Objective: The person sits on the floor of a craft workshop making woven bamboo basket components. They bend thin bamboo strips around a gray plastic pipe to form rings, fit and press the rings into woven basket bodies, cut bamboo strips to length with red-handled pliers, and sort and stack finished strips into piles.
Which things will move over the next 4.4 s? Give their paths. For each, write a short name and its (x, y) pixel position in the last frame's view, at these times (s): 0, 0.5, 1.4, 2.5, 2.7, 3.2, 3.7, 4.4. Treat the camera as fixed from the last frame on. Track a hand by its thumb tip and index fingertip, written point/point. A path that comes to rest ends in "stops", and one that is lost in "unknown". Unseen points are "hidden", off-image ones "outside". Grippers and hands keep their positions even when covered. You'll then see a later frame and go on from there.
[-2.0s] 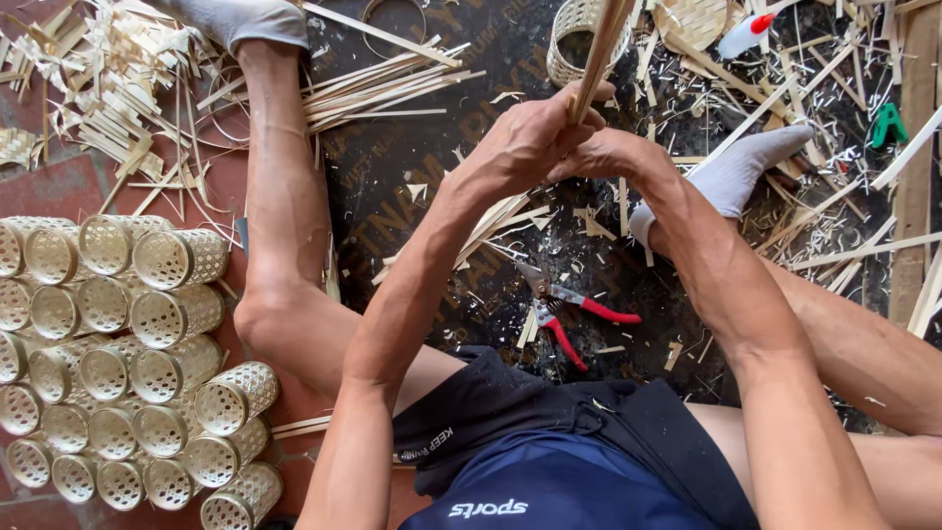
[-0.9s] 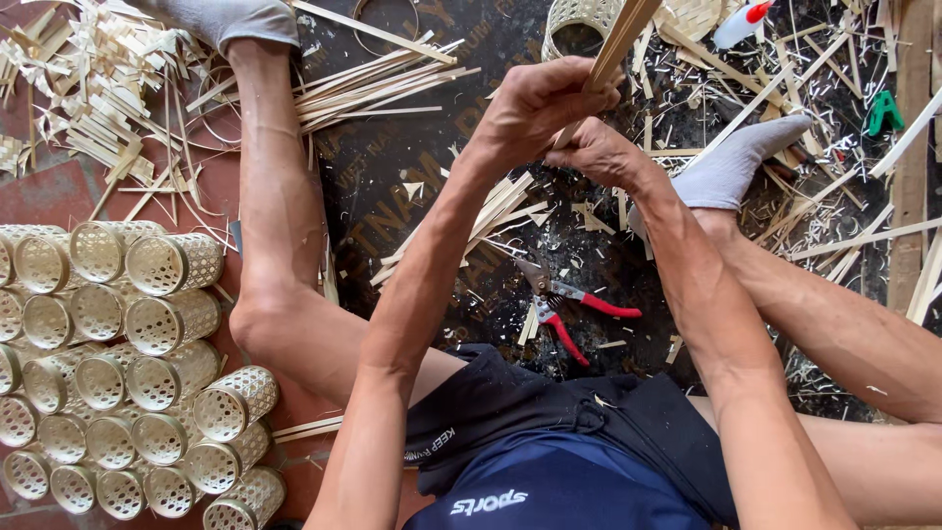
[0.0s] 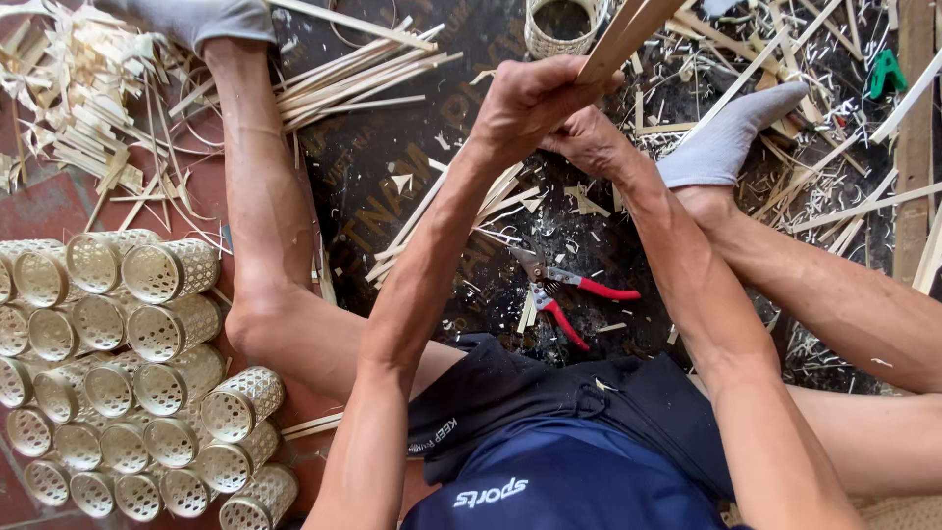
red-handled pliers: (561, 289) (561, 289) (604, 254) (617, 273) stops
bundle of bamboo strips: (611, 52) (507, 131) (570, 213) (546, 246) (547, 257) (550, 242) (470, 222) (470, 222)
single short bamboo strip: hidden hidden hidden hidden hidden hidden (551, 190) (526, 110)
left hand: (597, 93)/(608, 74) (533, 75)/(536, 79) (545, 235)/(561, 219) (595, 220)/(598, 210) (593, 218)/(595, 209) (585, 199)/(590, 198) (539, 182)/(532, 169) (527, 73)/(531, 65)
right hand: (527, 134)/(530, 142) (541, 291)/(558, 231) (590, 296)/(606, 239) (597, 201)/(609, 210) (606, 195)/(603, 199) (599, 188)/(597, 188) (604, 128)/(598, 133) outside

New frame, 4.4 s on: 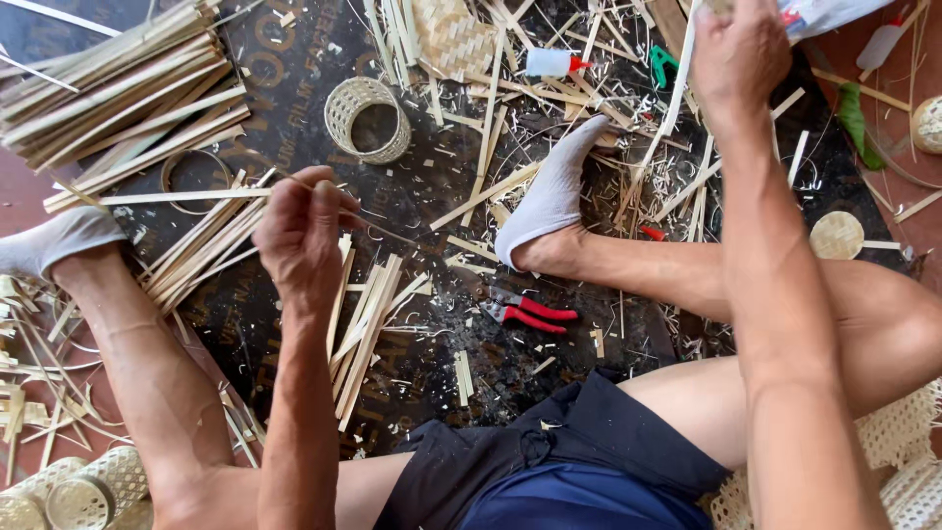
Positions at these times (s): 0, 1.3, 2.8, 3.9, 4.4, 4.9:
single short bamboo strip: (346, 213) (372, 228) (401, 203) (375, 175) (332, 195) (363, 183)
bundle of long bamboo strips: hidden hidden outside (391, 185) (408, 152) (420, 128)
left hand: (329, 187)/(333, 176) (386, 230)/(385, 212) (392, 197)/(399, 177) (374, 89)/(404, 108) (243, 98)/(270, 77) (328, 107)/(352, 97)
right hand: (704, 19)/(714, 22) (538, 27)/(559, 6) outside outside unknown

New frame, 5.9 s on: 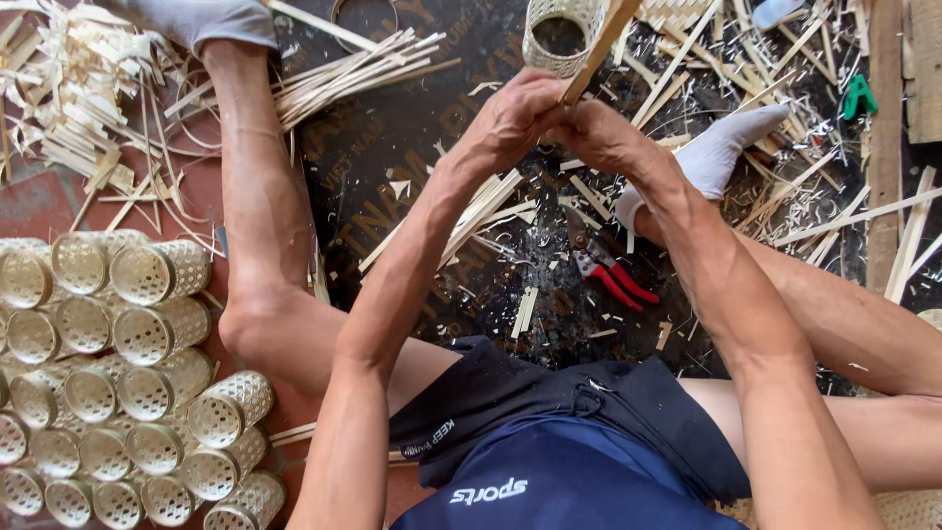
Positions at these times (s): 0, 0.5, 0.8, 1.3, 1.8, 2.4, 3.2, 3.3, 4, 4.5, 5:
red-handled pliers: (603, 269) (603, 269) (603, 269) (603, 269) (603, 269) (619, 271) (608, 250) (611, 249) (595, 253) (586, 256) (597, 257)
bundle of long bamboo strips: (596, 56) (566, 47) (628, 40) (589, 153) (571, 173) (526, 201) (536, 201) (534, 198) (549, 216) (545, 219) (540, 216)
left hand: (568, 113)/(577, 93) (580, 71)/(584, 49) (590, 99)/(601, 84) (618, 129)/(627, 129) (565, 192)/(561, 197) (531, 209)/(527, 214) (519, 219)/(511, 228) (518, 219)/(513, 226) (536, 230)/(531, 236) stops
right hand: (541, 129)/(534, 131) (535, 129)/(529, 130) (534, 119)/(530, 129) (523, 259)/(511, 259) (580, 315)/(624, 256) (607, 302)/(628, 302) (610, 280)/(637, 240) (612, 276)/(640, 236) (587, 286)/(609, 238) (577, 293)/(581, 256) (587, 294)/(606, 242)

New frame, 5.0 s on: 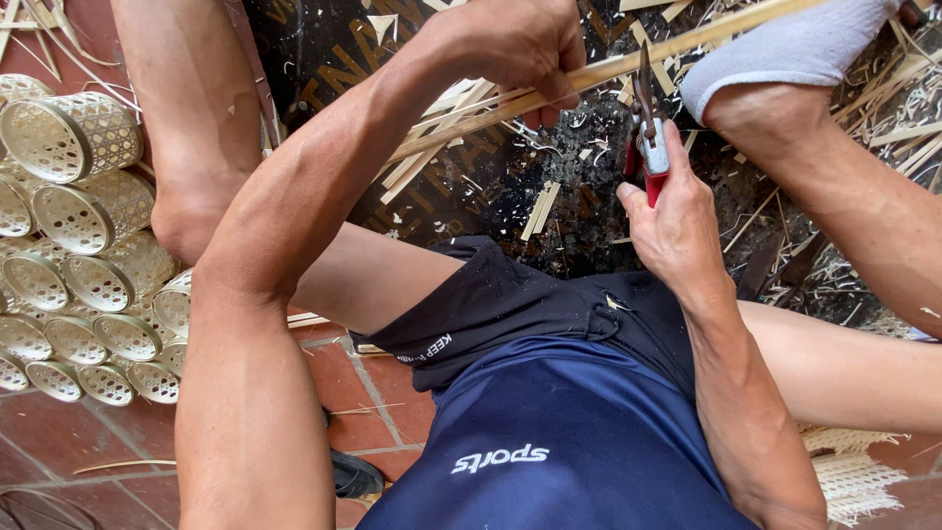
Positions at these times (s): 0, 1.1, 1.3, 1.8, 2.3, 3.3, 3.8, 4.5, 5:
red-handled pliers: (649, 144) (635, 141) (637, 143) (627, 136) (615, 169) (613, 180) stops
bundle of long bamboo strips: (581, 78) (582, 83) (582, 84) (568, 84) (473, 102) (400, 86) stops
left hand: (569, 96)/(567, 101) (567, 100)/(560, 107) (561, 100)/(558, 108) (561, 91)/(557, 104) (519, 40)/(497, 64) outside outside outside outside
right hand: (624, 192)/(662, 121) (618, 181)/(627, 120) (621, 190)/(636, 121) (598, 156)/(621, 152) (574, 177)/(623, 118) (703, 4)/outside outside outside outside

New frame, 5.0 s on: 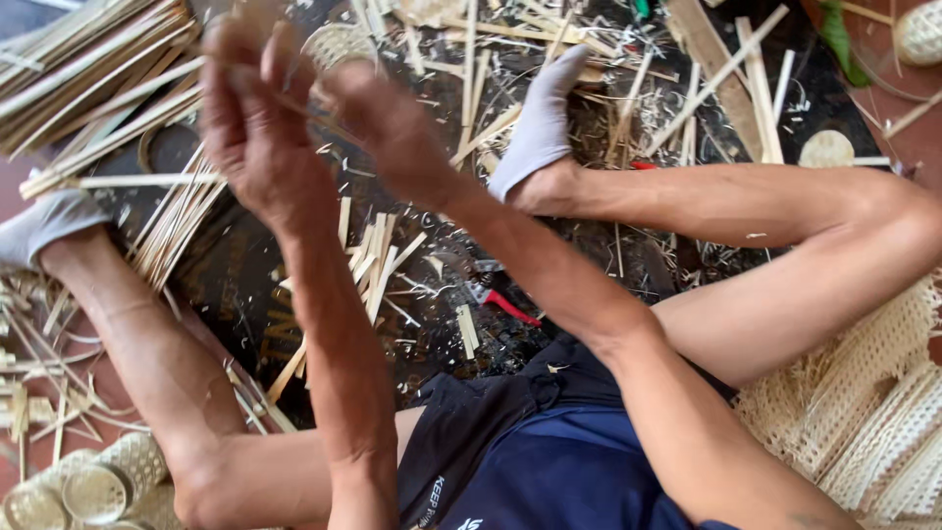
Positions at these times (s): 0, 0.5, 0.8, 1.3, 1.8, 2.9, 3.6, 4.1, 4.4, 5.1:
red-handled pliers: (497, 291) (497, 291) (497, 291) (497, 291) (497, 291) (497, 291) (497, 291) (497, 291) (497, 291) (484, 226)
small bundle of bamboo strips: (302, 106) (322, 89) (361, 43) (382, 22) (345, 71) outside (365, 81) (410, 105) (414, 121) (444, 185)
left hand: (248, 86)/(223, 36) (347, 125)/(342, 101) (359, 130)/(324, 86) (352, 165)/(296, 106) (303, 136)/(258, 112) (343, 112)/(332, 81) (347, 134)/(371, 105) (390, 136)/(399, 131) (393, 149)/(393, 161) (423, 202)/(423, 199)
right hand: (363, 101)/(351, 74) (366, 164)/(352, 152) (372, 162)/(354, 148) (374, 140)/(372, 140) (359, 147)/(361, 151) (358, 152)/(350, 142) (396, 275)/(403, 285) (409, 289)/(411, 271) (507, 301)/(494, 241) (490, 264)/(488, 208)

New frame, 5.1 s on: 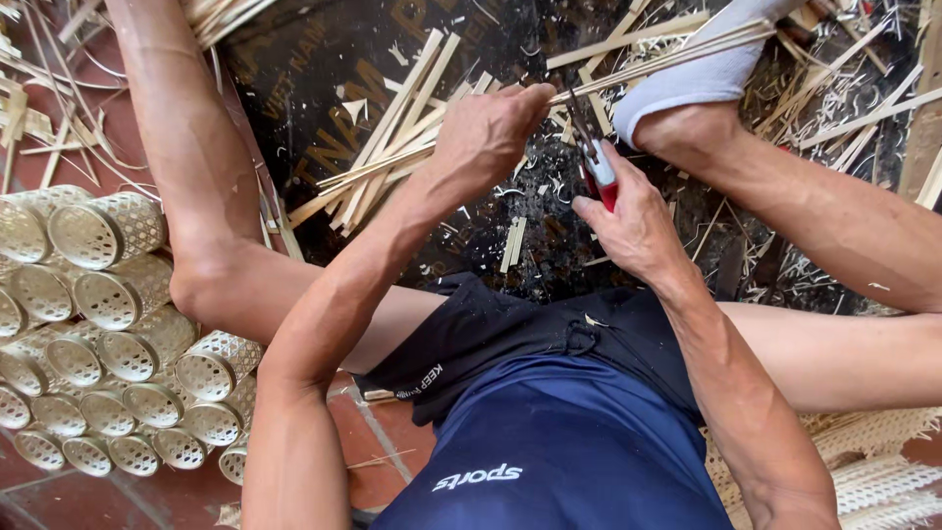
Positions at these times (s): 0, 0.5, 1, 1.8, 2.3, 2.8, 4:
red-handled pliers: (596, 162) (583, 160) (576, 145) (585, 177) stops
small bundle of bamboo strips: (574, 91) (558, 103) (467, 100) (388, 155) (359, 151) stops
left hand: (544, 101)/(542, 97) (553, 111)/(548, 119) (498, 71)/(488, 98) (502, 142)/(485, 161) (492, 107)/(480, 128) (467, 107)/(461, 122) (471, 110)/(464, 114)
right hand: (578, 205)/(605, 141) (562, 184)/(580, 134) (559, 153)/(587, 136) (646, 32)/(655, 19) outside unknown

